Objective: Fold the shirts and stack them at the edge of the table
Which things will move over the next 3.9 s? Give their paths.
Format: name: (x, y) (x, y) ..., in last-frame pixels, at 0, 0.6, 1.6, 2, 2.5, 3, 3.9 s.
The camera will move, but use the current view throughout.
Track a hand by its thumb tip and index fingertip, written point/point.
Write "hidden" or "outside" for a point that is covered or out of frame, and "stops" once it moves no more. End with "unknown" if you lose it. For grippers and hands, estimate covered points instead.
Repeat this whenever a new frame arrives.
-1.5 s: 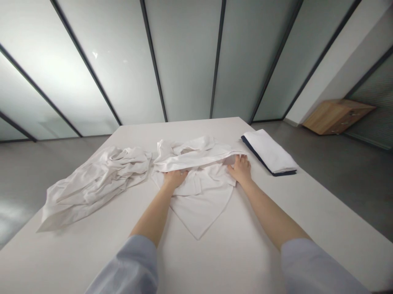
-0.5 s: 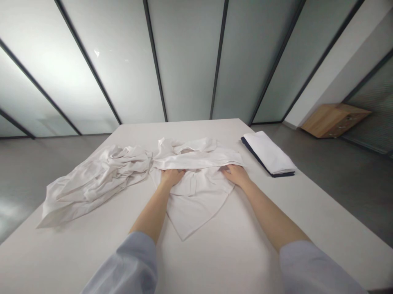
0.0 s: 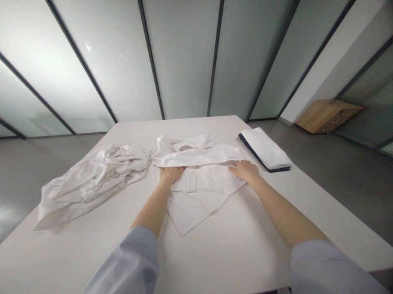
white long-sleeved shirt: (196, 173) (203, 173) (196, 173) (196, 173) (197, 173) (202, 177) (200, 186)
right hand: (230, 167)/(235, 167) (229, 169)/(240, 156) (197, 174)/(191, 169) (223, 149)/(220, 151) (221, 161)/(221, 152) (260, 143)/(264, 137) (225, 162)/(224, 160)

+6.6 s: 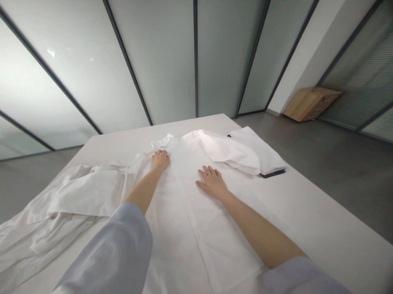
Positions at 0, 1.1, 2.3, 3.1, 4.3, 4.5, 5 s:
white long-sleeved shirt: (183, 186) (186, 191) (186, 192) (188, 192) (184, 193) stops
left hand: (166, 156)/(165, 153) (167, 191)/(160, 178) (161, 192)/(158, 182) unknown
right hand: (197, 182)/(199, 172) (201, 180)/(203, 172) (206, 179)/(206, 172) (206, 179)/(205, 172) (206, 178)/(204, 172) (206, 178)/(204, 172) (210, 173)/(207, 169)

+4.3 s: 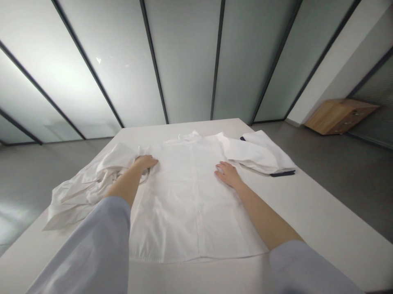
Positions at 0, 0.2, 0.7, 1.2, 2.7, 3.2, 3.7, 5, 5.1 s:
right hand: (217, 172)/(215, 166) (217, 172)/(216, 166) (221, 168)/(218, 163) (263, 157)/(269, 152) (261, 141)/(263, 140) unknown

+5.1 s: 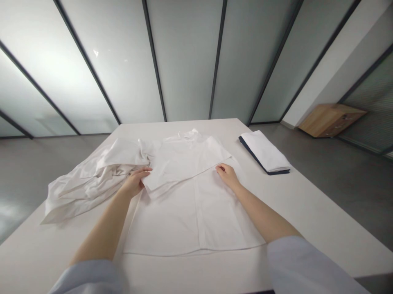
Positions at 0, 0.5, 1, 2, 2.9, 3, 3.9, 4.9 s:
left hand: (150, 174)/(151, 169) (160, 182)/(164, 166) (166, 194)/(173, 188) (184, 175)/(179, 166) (179, 171)/(180, 171) (179, 171)/(180, 171) (181, 175)/(179, 168) (177, 172)/(174, 166)
right hand: (217, 168)/(215, 171) (217, 168)/(215, 170) (218, 168)/(215, 169) (223, 156)/(223, 153) (222, 142)/(223, 145) (222, 142)/(224, 143) (216, 171)/(220, 164) (216, 171)/(220, 163)

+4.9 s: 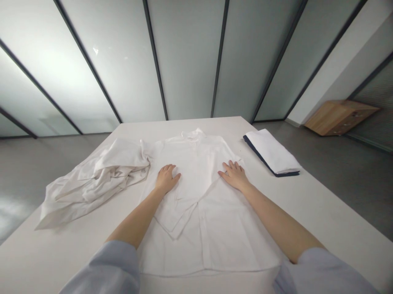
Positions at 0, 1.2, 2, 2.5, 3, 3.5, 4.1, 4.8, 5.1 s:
left hand: (178, 174)/(175, 167) (134, 148)/(123, 140) (186, 179)/(188, 172) (187, 179)/(190, 172) (186, 177)/(190, 174) (177, 172)/(175, 161) (168, 165)/(173, 160) (177, 163)/(172, 156) (179, 167)/(172, 158)

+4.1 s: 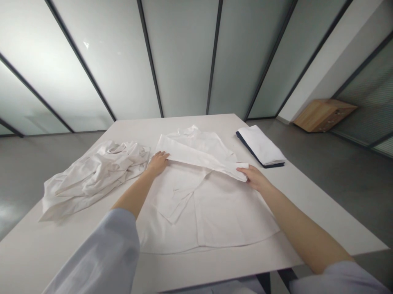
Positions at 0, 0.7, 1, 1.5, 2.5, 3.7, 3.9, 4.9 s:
white long-sleeved shirt: (195, 179) (195, 179) (196, 181) (198, 189) (195, 206) (195, 203) (195, 201) (194, 168)
left hand: (165, 160)/(170, 155) (173, 158)/(169, 151) stops
right hand: (235, 170)/(234, 165) (219, 171)/(218, 162) (216, 176)/(217, 166) (214, 161)/(214, 156) (205, 146)/(202, 146) (197, 153)/(204, 147) (198, 153)/(203, 147) (198, 160)/(200, 153)

